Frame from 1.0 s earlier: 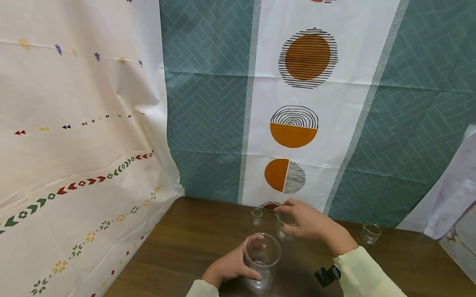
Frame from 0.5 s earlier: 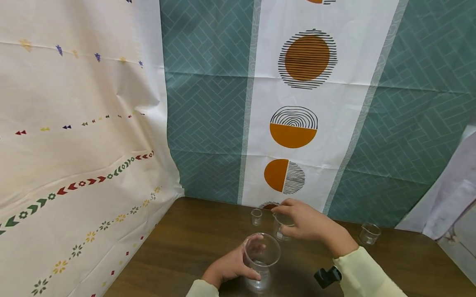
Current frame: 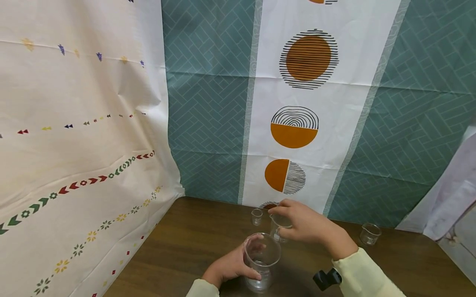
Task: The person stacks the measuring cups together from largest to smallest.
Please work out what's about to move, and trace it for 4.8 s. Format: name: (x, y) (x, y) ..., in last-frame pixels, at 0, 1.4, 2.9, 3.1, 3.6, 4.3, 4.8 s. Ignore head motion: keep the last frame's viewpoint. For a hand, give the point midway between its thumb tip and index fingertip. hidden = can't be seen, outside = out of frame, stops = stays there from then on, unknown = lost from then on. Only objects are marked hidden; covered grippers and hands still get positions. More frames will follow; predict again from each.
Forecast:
medium clear measuring cup: (281, 228) (268, 238) (262, 249) (261, 251) (260, 254) (258, 256) (258, 257)
right hand: (273, 222) (260, 232) (255, 244) (255, 245) (255, 250) (253, 253) (252, 254)

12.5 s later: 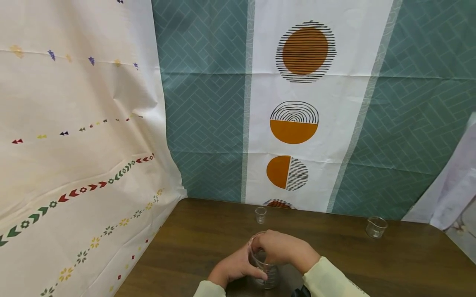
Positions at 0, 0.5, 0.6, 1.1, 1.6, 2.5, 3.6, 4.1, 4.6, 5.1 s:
right hand: (257, 263) (257, 263) (257, 263) (259, 260) (262, 257) (267, 257) (272, 255) (279, 253) (289, 246) (295, 245)

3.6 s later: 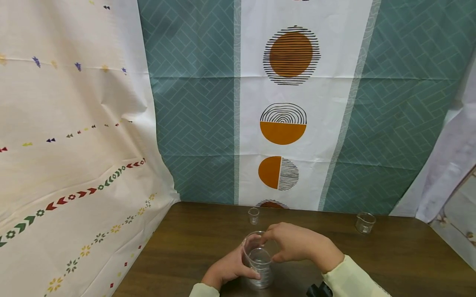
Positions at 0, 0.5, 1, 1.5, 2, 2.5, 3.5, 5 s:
right hand: (265, 254) (271, 251) (281, 245) (287, 243) (293, 242) (296, 244) (303, 241) (317, 234)

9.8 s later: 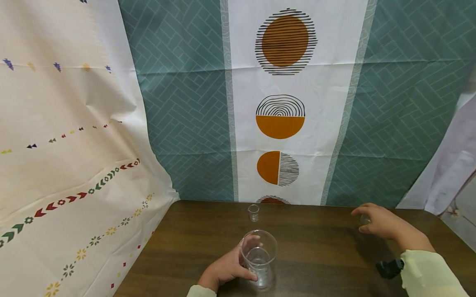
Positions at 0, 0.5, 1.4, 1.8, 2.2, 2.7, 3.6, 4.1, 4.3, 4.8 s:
right hand: (355, 223) (357, 222) (359, 218) (360, 219) (362, 219) (364, 218) (365, 216) stops

